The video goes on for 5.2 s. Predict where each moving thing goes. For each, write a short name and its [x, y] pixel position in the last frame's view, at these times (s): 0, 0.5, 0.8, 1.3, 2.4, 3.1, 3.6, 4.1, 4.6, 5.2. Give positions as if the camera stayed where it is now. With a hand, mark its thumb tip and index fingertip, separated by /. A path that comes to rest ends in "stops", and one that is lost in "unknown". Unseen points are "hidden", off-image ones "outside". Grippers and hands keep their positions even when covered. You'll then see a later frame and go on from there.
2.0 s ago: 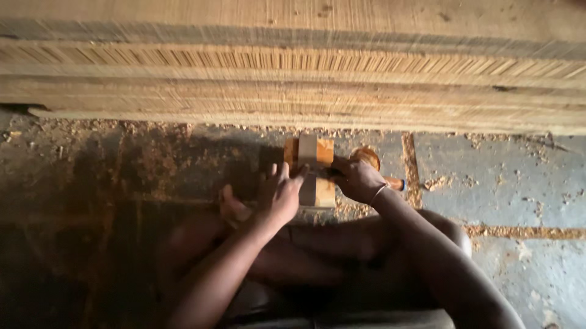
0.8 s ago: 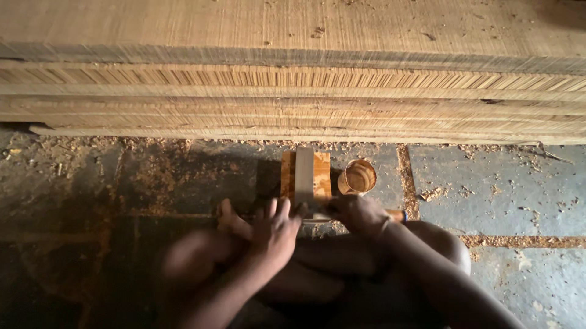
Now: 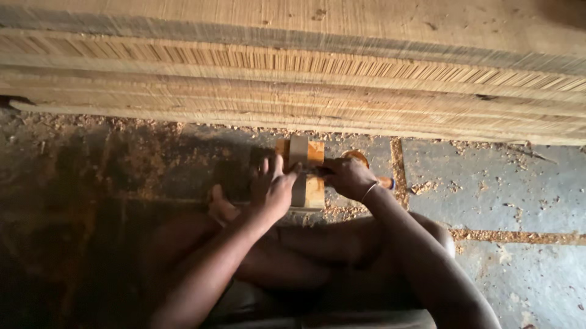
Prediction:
chisel with wooden handle and blue collar: [344, 176] [343, 183] [344, 200] [343, 190] [342, 206] [345, 216] stops
left hand: [291, 175]/[296, 166] [289, 182]/[297, 167] [291, 204]/[302, 193] [288, 196]/[300, 181] [302, 196]/[302, 219] [304, 214]/[305, 229] [306, 214]/[311, 231] [306, 217]/[312, 227] [304, 208]/[312, 221] [305, 213]/[312, 220]
right hand: [324, 176]/[322, 167] [322, 183]/[320, 172] [324, 200]/[318, 196] [323, 193]/[320, 189] [325, 203]/[327, 216] [324, 214]/[335, 226] [325, 213]/[336, 225] [328, 212]/[336, 223] [328, 209]/[330, 217] [327, 208]/[331, 217]

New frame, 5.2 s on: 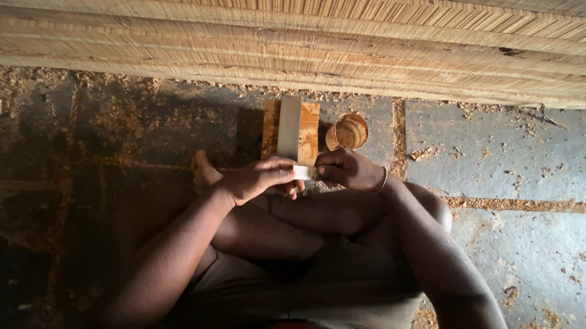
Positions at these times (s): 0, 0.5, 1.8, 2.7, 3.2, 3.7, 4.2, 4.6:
chisel with wooden handle and blue collar: [339, 175] [337, 174] [340, 171] [337, 170] [358, 155] [379, 143] [376, 141] [382, 138]
grey rectangular sharpening stone: [288, 133] [288, 133] [288, 133] [288, 133] [288, 133] [290, 131] [274, 124] [281, 126]
left hand: [294, 175]/[301, 183] [292, 164]/[298, 188] [297, 176]/[304, 182] [298, 175]/[303, 192] [297, 169]/[300, 172] [292, 166]/[297, 155] [275, 157]/[275, 136] [278, 163]/[279, 121]
right hand: [319, 171]/[322, 179] [319, 173]/[318, 178] [321, 167]/[326, 178] [323, 173]/[322, 172] [337, 151]/[335, 152] [361, 134]/[369, 128] [357, 139]/[366, 132] [366, 140]/[373, 134]

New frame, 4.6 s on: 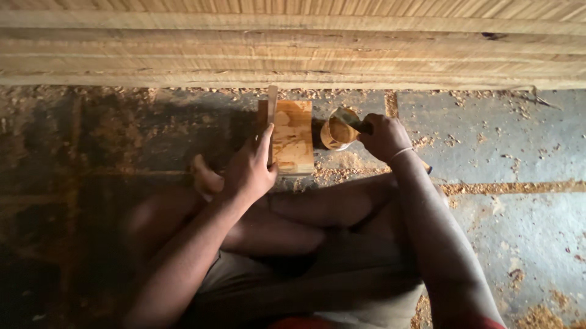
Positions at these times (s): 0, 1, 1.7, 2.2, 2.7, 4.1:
grey rectangular sharpening stone: [271, 126] [289, 129] [289, 128] [290, 127] [292, 128] [292, 133]
left hand: [272, 163]/[269, 123] [297, 170]/[290, 131] [295, 170]/[290, 131] [296, 171]/[291, 132] [299, 174]/[301, 142] [302, 172]/[301, 162]
right hand: [358, 135]/[365, 129] [370, 132]/[370, 120] [359, 138]/[365, 130] [375, 145]/[384, 133] [373, 136]/[386, 128] [380, 132]/[387, 131]

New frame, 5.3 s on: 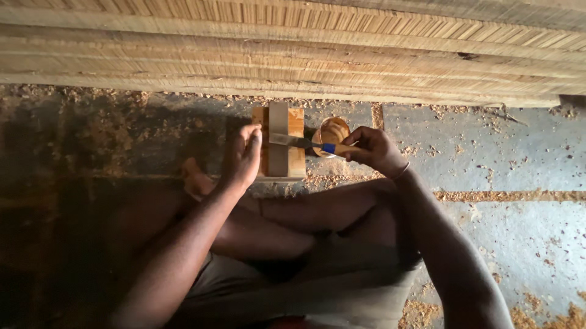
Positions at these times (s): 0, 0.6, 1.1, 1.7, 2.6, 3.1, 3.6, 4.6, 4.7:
chisel with wooden handle and blue collar: [329, 148] [328, 150] [328, 149] [325, 158] [324, 117] [325, 155] [320, 113] [325, 109] [325, 117]
left hand: [257, 132]/[259, 126] [261, 158]/[270, 144] [250, 165]/[274, 146] [261, 181]/[269, 154] [283, 135]/[269, 105] [285, 182]/[273, 149] [286, 134]/[267, 100] [294, 132]/[270, 95] [289, 138]/[270, 99]
right hand: [347, 154]/[346, 144] [345, 161]/[339, 145] [337, 157]/[333, 143] [331, 163]/[334, 153] [332, 118]/[333, 112] [332, 158]/[338, 149] [329, 115]/[331, 111] [334, 109]/[336, 107] [334, 113]/[337, 116]

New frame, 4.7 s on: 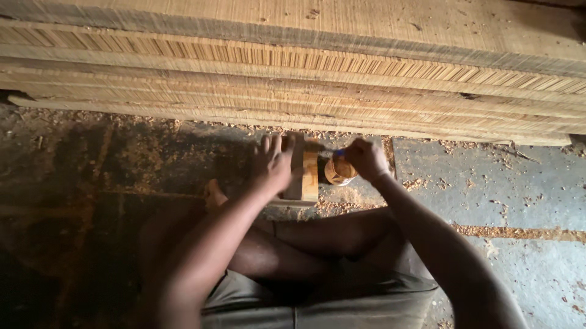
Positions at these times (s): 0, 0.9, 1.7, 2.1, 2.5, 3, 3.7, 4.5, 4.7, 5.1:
chisel with wooden handle and blue collar: [338, 153] [338, 197] [332, 169] [339, 188] [340, 148] [342, 147] [346, 150] [343, 189] [345, 154] [344, 191]
left hand: [304, 171]/[288, 135] [302, 234]/[288, 189] [313, 190]/[294, 149] [308, 216]/[291, 173] [316, 168]/[293, 133] [314, 160]/[296, 132] [317, 168]/[297, 138] [308, 219]/[294, 181] [311, 174]/[298, 139] [314, 222]/[294, 184]
right hand: [346, 149]/[349, 152] [346, 199]/[350, 193] [344, 170]/[347, 171] [346, 191]/[351, 186] [349, 150]/[352, 147] [349, 150]/[353, 148] [353, 152]/[355, 152] [350, 192]/[353, 187] [352, 156]/[356, 157] [351, 194]/[354, 189]

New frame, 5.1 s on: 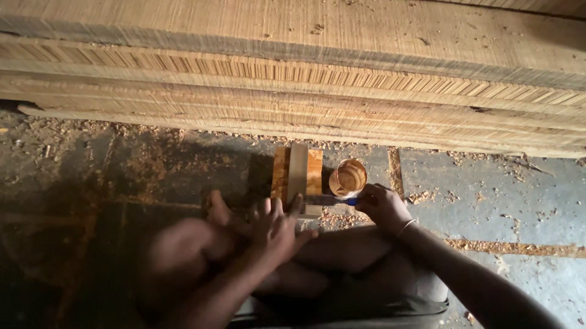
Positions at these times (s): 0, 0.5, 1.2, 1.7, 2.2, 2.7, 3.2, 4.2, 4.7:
chisel with wooden handle and blue collar: [350, 201] [355, 197] [343, 193] [336, 204] [330, 202] [333, 206] [333, 212] [341, 207] [341, 207]
left hand: [318, 234]/[298, 194] [317, 219]/[306, 181] [273, 168]/[273, 160] [290, 186]/[295, 204] [293, 188]/[288, 207] [289, 190]/[297, 216] [284, 196]/[307, 216] [286, 190]/[290, 204] [291, 193]/[289, 210]
right hand: [357, 204]/[360, 199] [360, 187]/[365, 188] [352, 176]/[344, 192] [343, 187]/[341, 202] [326, 215]/[330, 202] [330, 218]/[331, 205] [331, 227]/[329, 215] [341, 218]/[344, 212] [338, 218]/[338, 208]

